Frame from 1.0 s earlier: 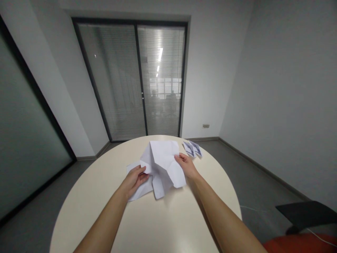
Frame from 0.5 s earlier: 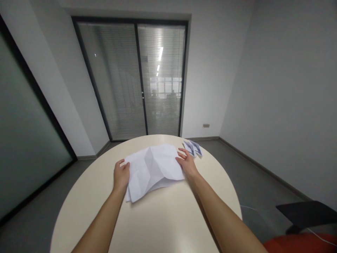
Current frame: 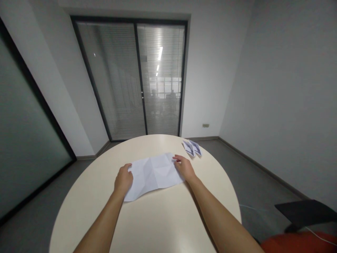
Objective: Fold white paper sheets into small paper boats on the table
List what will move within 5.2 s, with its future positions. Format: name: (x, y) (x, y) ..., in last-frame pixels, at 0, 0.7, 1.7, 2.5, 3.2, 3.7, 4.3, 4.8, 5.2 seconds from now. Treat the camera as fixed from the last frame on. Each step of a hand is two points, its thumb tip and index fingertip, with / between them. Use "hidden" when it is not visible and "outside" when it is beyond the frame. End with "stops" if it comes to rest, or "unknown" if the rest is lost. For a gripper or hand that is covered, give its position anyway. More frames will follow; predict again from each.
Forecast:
white paper boat / creased sheet: (188, 149) (173, 149) (157, 167) (161, 164) (160, 165) (153, 163) (148, 162) (152, 166) (155, 163)
left hand: (128, 171)/(131, 165) (145, 164)/(140, 157) (148, 167)/(150, 168) (151, 168)/(151, 166) (146, 162)/(146, 164) unknown
right hand: (177, 163)/(173, 158) (183, 154)/(181, 153) (171, 162)/(168, 158) (176, 157)/(175, 157) (177, 155)/(177, 157) (165, 165)/(167, 167) (161, 170)/(156, 164) (172, 156)/(171, 158) (174, 158)/(173, 156)

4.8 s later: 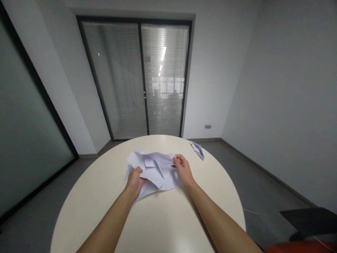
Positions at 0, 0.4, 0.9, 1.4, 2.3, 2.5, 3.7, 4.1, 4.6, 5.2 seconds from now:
white paper boat / creased sheet: (151, 168) (154, 164) (153, 165) (151, 167) (153, 174) (157, 180) stops
white paper boat / creased sheet: (197, 150) (197, 150) (197, 150) (197, 150) (197, 150) (197, 150) (157, 167) (156, 165) stops
left hand: (144, 171)/(144, 165) (146, 170)/(148, 160) (148, 166)/(150, 159) (143, 165)/(147, 158) (134, 166)/(129, 162) (134, 170)/(126, 161) (146, 163)/(145, 160) (140, 164)/(145, 162) (146, 167)/(149, 161) (144, 163)/(147, 161)
right hand: (173, 157)/(173, 160) (176, 159)/(175, 158) (164, 166)/(164, 160) (174, 157)/(171, 164) (176, 162)/(175, 159) (183, 160)/(184, 155) (171, 165)/(169, 163) (172, 160)/(171, 161) (177, 157)/(177, 159) (174, 159)/(177, 163)

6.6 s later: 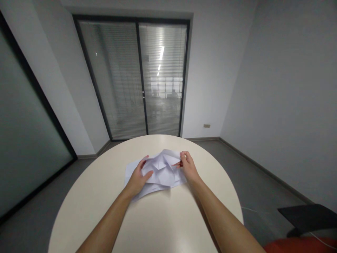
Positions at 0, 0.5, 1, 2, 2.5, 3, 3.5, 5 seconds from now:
white paper boat / creased sheet: (162, 169) (162, 160) (159, 155) (159, 155) (158, 161) (157, 161) (155, 154) (149, 171)
left hand: (154, 172)/(149, 158) (146, 163)/(147, 161) (146, 162)/(146, 161) (149, 162)/(153, 162) (155, 166)/(155, 160) (154, 163)/(155, 159) (137, 161)/(138, 158) (146, 185)/(157, 177)
right hand: (181, 152)/(180, 156) (185, 150)/(184, 154) (187, 150)/(187, 152) (174, 158)/(172, 155) (170, 162)/(168, 156) (165, 168)/(169, 149) (177, 156)/(179, 148) (171, 172)/(170, 170)

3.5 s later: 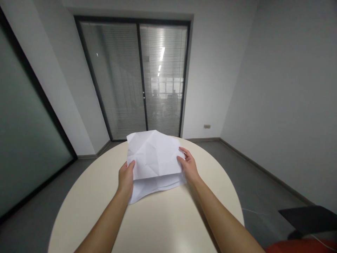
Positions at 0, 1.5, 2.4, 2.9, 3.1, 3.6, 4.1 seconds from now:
white paper boat / creased sheet: (155, 155) (148, 172) (148, 173) (135, 162) (125, 160) (116, 160) (116, 160)
left hand: (136, 161)/(137, 159) (145, 186)/(157, 177) (129, 169)/(134, 161) (138, 176)/(142, 173) (123, 173)/(127, 170) (125, 170)/(129, 162) (155, 172)/(155, 165)
right hand: (177, 157)/(179, 149) (170, 172)/(170, 170) (171, 174)/(165, 171) (165, 176)/(160, 176) (167, 176)/(162, 174) (165, 179)/(165, 167) (164, 169)/(164, 165)

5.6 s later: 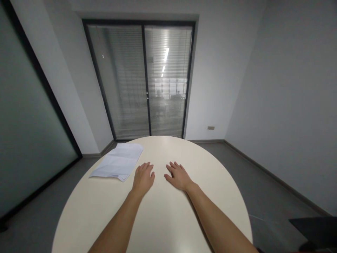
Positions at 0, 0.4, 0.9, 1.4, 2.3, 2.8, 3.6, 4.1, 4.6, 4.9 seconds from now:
white paper boat / creased sheet: (118, 161) (118, 161) (118, 161) (121, 161) (123, 162) (123, 162) (163, 181) stops
left hand: (151, 172)/(152, 165) (132, 171)/(130, 167) (131, 169)/(131, 172) (132, 171)/(132, 171) (133, 168)/(134, 167) (137, 165)/(137, 165) (160, 176)/(160, 172) (159, 181)/(160, 172) (157, 179)/(157, 170) (153, 176)/(152, 169)
right hand: (165, 176)/(166, 166) (167, 176)/(168, 167) (167, 176)/(168, 167) (167, 176)/(168, 167) (167, 176)/(168, 167) (168, 176)/(168, 168) (162, 178)/(165, 172) (157, 173)/(157, 168) (172, 166)/(175, 161) (156, 179)/(156, 171)

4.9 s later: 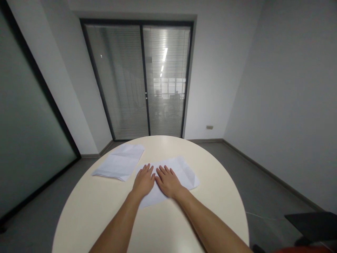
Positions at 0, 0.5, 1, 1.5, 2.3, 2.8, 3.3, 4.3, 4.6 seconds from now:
white paper boat / creased sheet: (166, 181) (166, 181) (166, 181) (166, 181) (166, 181) (164, 176) (164, 173) (160, 164) (160, 161)
left hand: (153, 174)/(153, 167) (151, 173)/(147, 165) (158, 177)/(155, 168) (156, 175)/(155, 168) (157, 175)/(154, 168) (158, 175)/(153, 167) (156, 175)/(151, 170) (163, 180)/(167, 176) (159, 174)/(162, 175)
right hand: (156, 177)/(157, 169) (168, 173)/(170, 165) (169, 170)/(173, 162) (160, 174)/(162, 165) (173, 168)/(178, 161) (174, 166)/(177, 160) (170, 171)/(171, 164) (166, 182)/(162, 173) (166, 179)/(164, 172)

